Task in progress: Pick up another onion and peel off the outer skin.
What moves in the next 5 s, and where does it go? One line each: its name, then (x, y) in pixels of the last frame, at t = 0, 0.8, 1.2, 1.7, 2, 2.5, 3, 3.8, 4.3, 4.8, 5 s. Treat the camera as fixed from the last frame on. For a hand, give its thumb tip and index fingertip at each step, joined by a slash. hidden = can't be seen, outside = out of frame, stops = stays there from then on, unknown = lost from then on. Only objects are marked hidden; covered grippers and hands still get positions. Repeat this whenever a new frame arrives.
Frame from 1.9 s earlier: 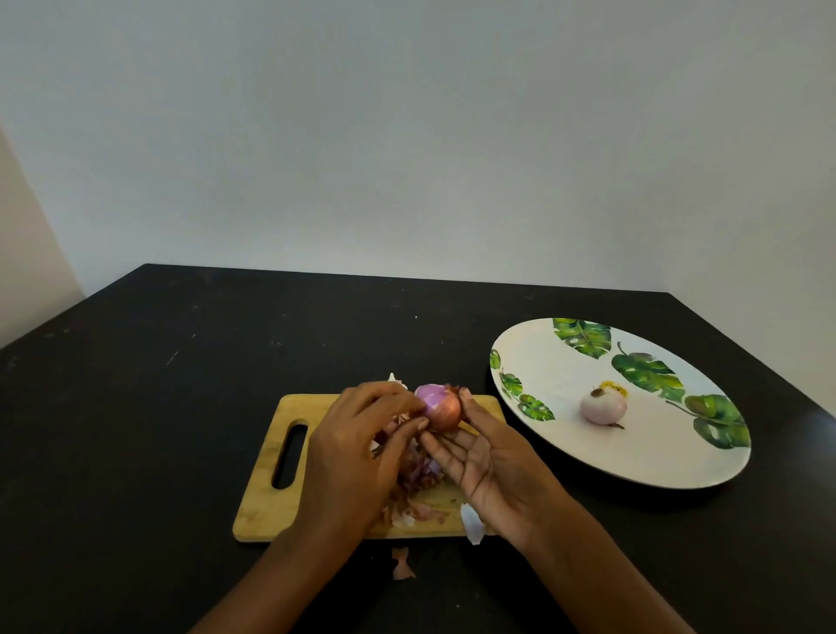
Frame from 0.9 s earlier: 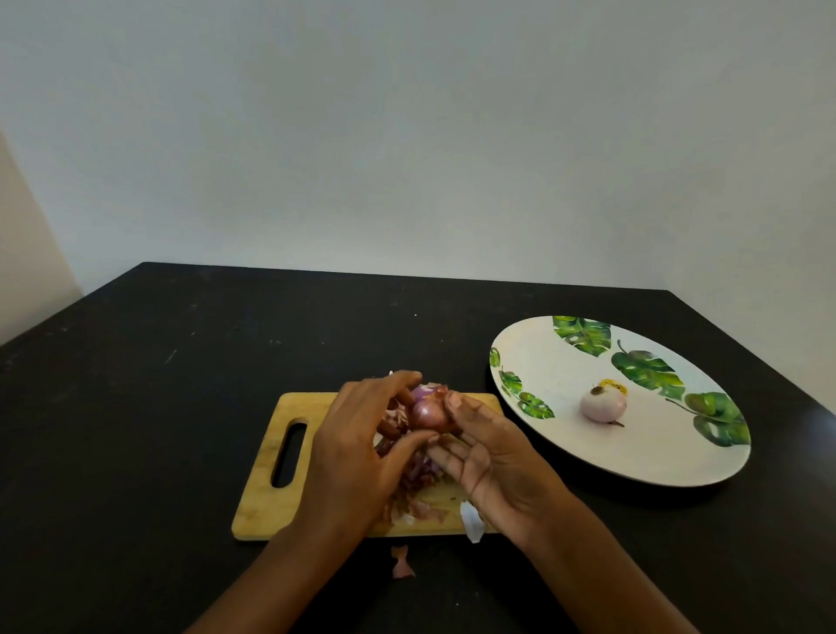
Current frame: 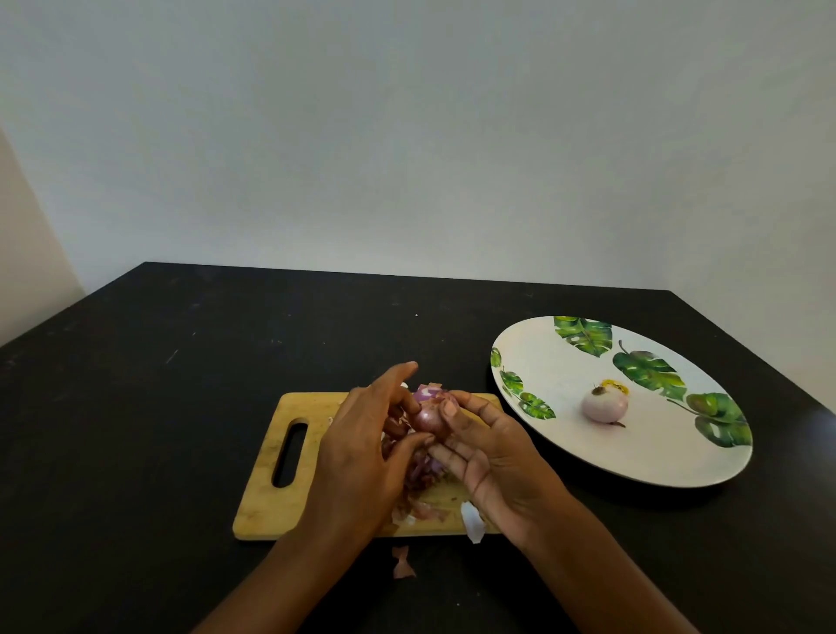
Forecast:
left hand: (424, 436)/(411, 360) (429, 432)/(434, 388) (420, 417)/(405, 343) (429, 431)/(416, 364) (426, 437)/(428, 370) (423, 438)/(433, 394) (432, 439)/(421, 362) (419, 420)/(438, 396) (421, 421)/(431, 386) (430, 429)/(422, 377) (423, 422)/(419, 375)
right hand: (440, 403)/(431, 392) (439, 405)/(436, 395) (449, 403)/(438, 395) (442, 402)/(434, 394) (437, 407)/(434, 395) (437, 415)/(435, 402) (432, 425)/(438, 391) (428, 419)/(429, 397) (437, 403)/(438, 394) (441, 420)/(444, 390) (436, 421)/(441, 390)

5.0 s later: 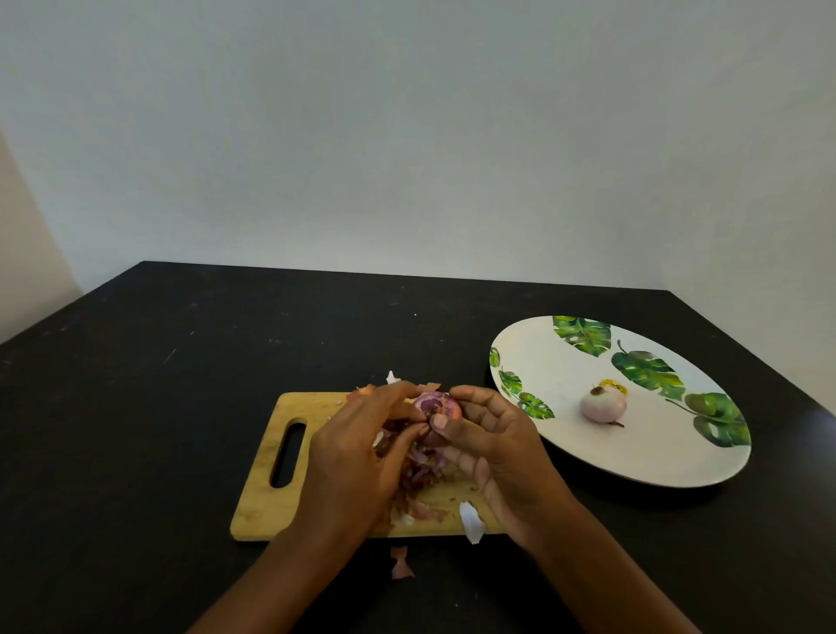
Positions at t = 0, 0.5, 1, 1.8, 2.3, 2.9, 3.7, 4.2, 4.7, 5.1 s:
small red onion: (439, 416) (435, 429) (435, 427) (467, 402) (443, 413) (459, 408) (460, 406) (446, 412) (435, 421) (436, 426)
left hand: (422, 422)/(417, 375) (421, 442)/(426, 421) (417, 438)/(421, 430) (430, 435)/(437, 405) (427, 423)/(419, 385) (421, 427)/(427, 418) (405, 420)/(408, 401) (448, 437)/(421, 361) (438, 442)/(426, 379) (432, 445)/(437, 396)
right hand: (434, 421)/(439, 390) (425, 412)/(423, 403) (426, 407)/(426, 402) (473, 385)/(470, 387) (438, 402)/(447, 390) (466, 386)/(461, 392) (470, 386)/(458, 393) (449, 391)/(439, 397) (432, 407)/(428, 400) (433, 418)/(427, 401)

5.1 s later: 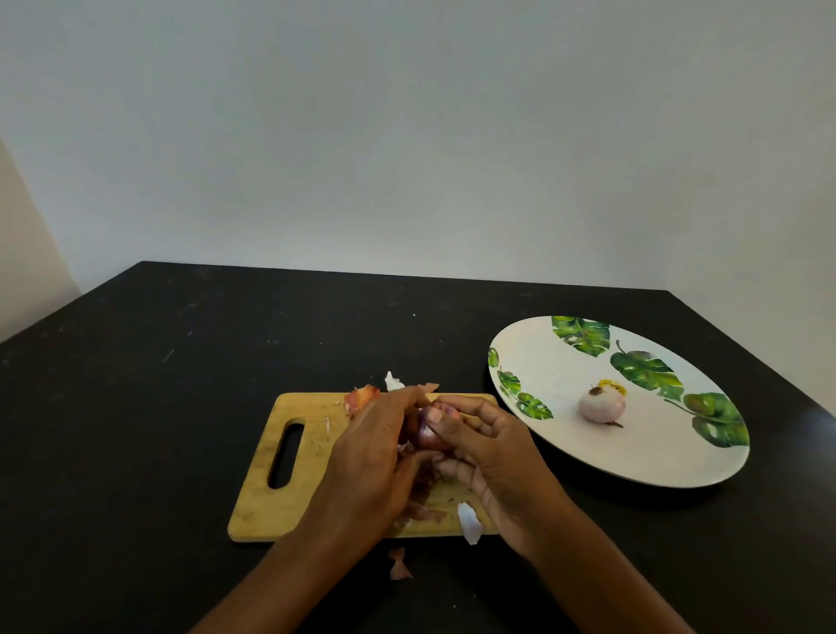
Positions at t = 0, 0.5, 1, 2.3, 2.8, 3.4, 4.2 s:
small red onion: (434, 426) (434, 425) (434, 419) (466, 400) (446, 411) (433, 420) (432, 416)
left hand: (430, 445)/(435, 397) (428, 445)/(440, 427) (436, 438)/(420, 378) (392, 394)/(383, 374) (426, 415)/(413, 384) (425, 444)/(426, 397) (432, 435)/(424, 375)
right hand: (430, 419)/(425, 401) (428, 410)/(424, 403) (435, 402)/(426, 400) (479, 371)/(455, 388) (459, 386)/(442, 392) (432, 422)/(433, 394) (437, 413)/(432, 390)

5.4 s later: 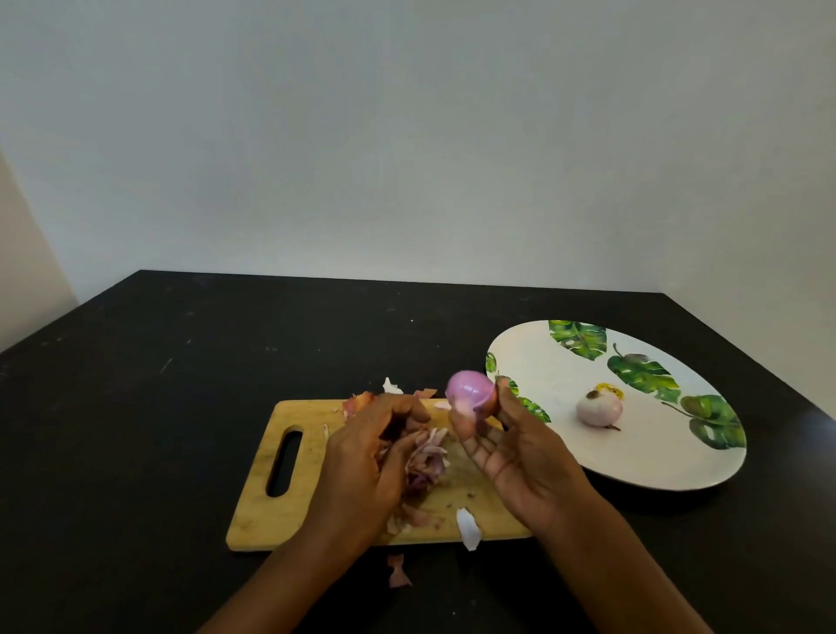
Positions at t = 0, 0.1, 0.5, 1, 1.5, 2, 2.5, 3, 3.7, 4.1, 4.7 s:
small red onion: (472, 395) (482, 391) (436, 417) (437, 413) (444, 419) (427, 423) (429, 421) (434, 424) (434, 425) (437, 420) (452, 404)
left hand: (425, 428)/(433, 414) (410, 418)/(421, 401) (431, 432)/(422, 375) (408, 415)/(412, 403) (410, 410)/(407, 393) (435, 443)/(426, 389) (423, 449)/(419, 402) (424, 448)/(424, 416) (418, 440)/(424, 404) (416, 434)/(443, 427) (397, 429)/(411, 397)
right hand: (491, 379)/(471, 390) (500, 373)/(475, 383) (446, 396)/(434, 401) (452, 391)/(427, 402) (449, 398)/(432, 398) (435, 416)/(422, 395) (435, 426)/(423, 395) (435, 425)/(424, 395) (437, 421)/(421, 396) (445, 410)/(428, 401) (459, 395)/(446, 389)

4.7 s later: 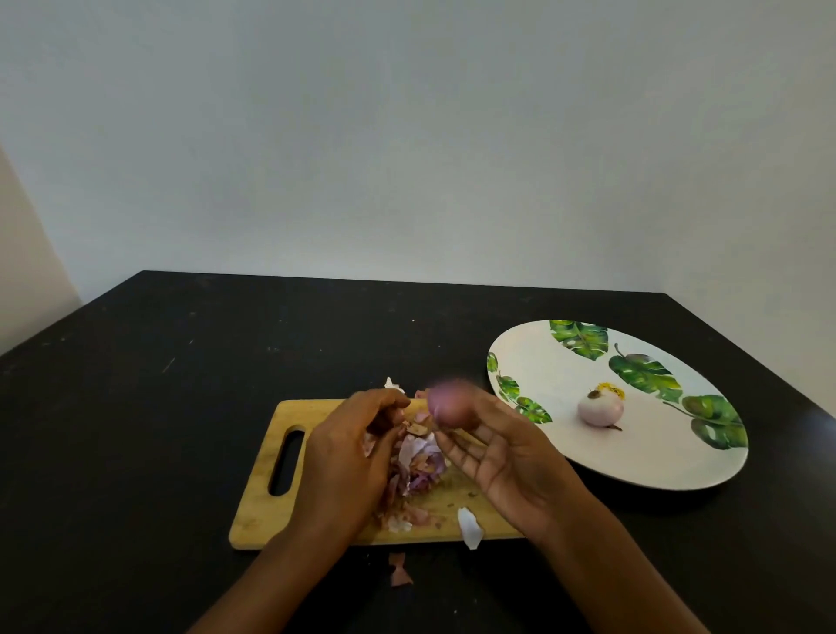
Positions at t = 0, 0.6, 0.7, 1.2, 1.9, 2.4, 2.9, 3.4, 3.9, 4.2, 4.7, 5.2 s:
small red onion: (453, 404) (435, 415) (436, 417) (435, 422) (436, 419) (436, 423) (429, 428) (445, 413) (426, 422) stops
left hand: (398, 428)/(412, 397) (429, 425)/(419, 381) (438, 438)/(426, 383) (421, 446)/(425, 400) (426, 448)/(421, 390) (417, 449)/(422, 420) (421, 430)/(433, 391) (412, 421)/(413, 399) (425, 453)/(426, 391) (424, 456)/(425, 399) (435, 449)/(413, 377) (429, 445)/(415, 394)
right hand: (460, 395)/(447, 388) (437, 423)/(437, 389) (438, 427)/(437, 390) (421, 444)/(434, 400) (424, 438)/(435, 396) (421, 447)/(429, 401) (432, 414)/(420, 415) (452, 397)/(440, 398) (435, 417)/(429, 398) (432, 423)/(427, 399) (435, 408)/(424, 405) (437, 407)/(425, 407)

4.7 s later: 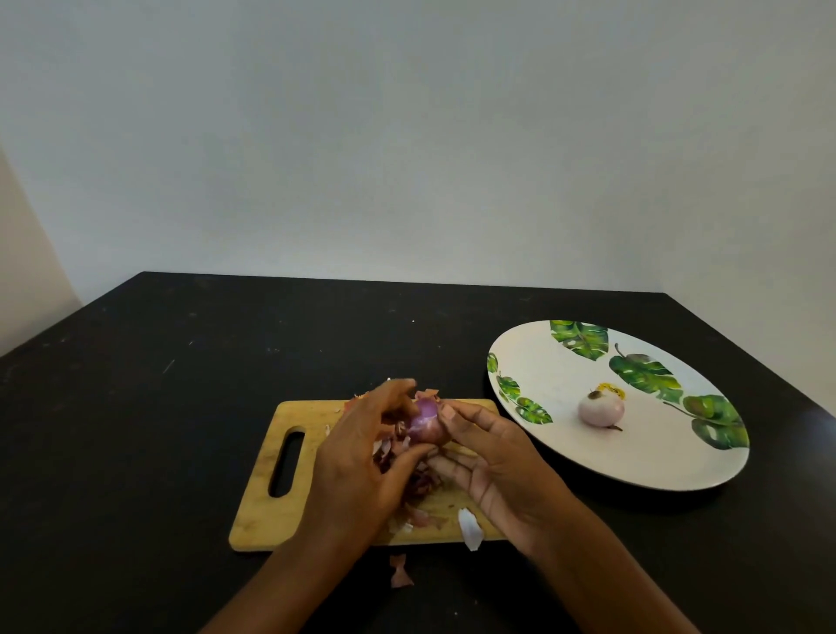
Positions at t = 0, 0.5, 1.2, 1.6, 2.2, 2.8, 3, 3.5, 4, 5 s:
small red onion: (428, 421) (429, 421) (428, 421) (431, 424) (432, 426) (429, 424) (430, 424) (435, 419) (448, 406) (441, 422)
left hand: (436, 450)/(413, 379) (430, 446)/(415, 395) (441, 435)/(426, 387) (429, 451)/(432, 393) (424, 445)/(437, 426) (434, 442)/(419, 394) (428, 443)/(421, 409) (424, 432)/(430, 414) (383, 417)/(387, 380) (435, 444)/(425, 387)
right hand: (436, 409)/(424, 406) (437, 408)/(425, 408) (436, 408)/(427, 403) (430, 425)/(432, 402) (424, 423)/(427, 409) (430, 413)/(429, 409) (429, 414)/(430, 408) (440, 406)/(428, 409) (468, 390)/(452, 403) (420, 421)/(429, 400)

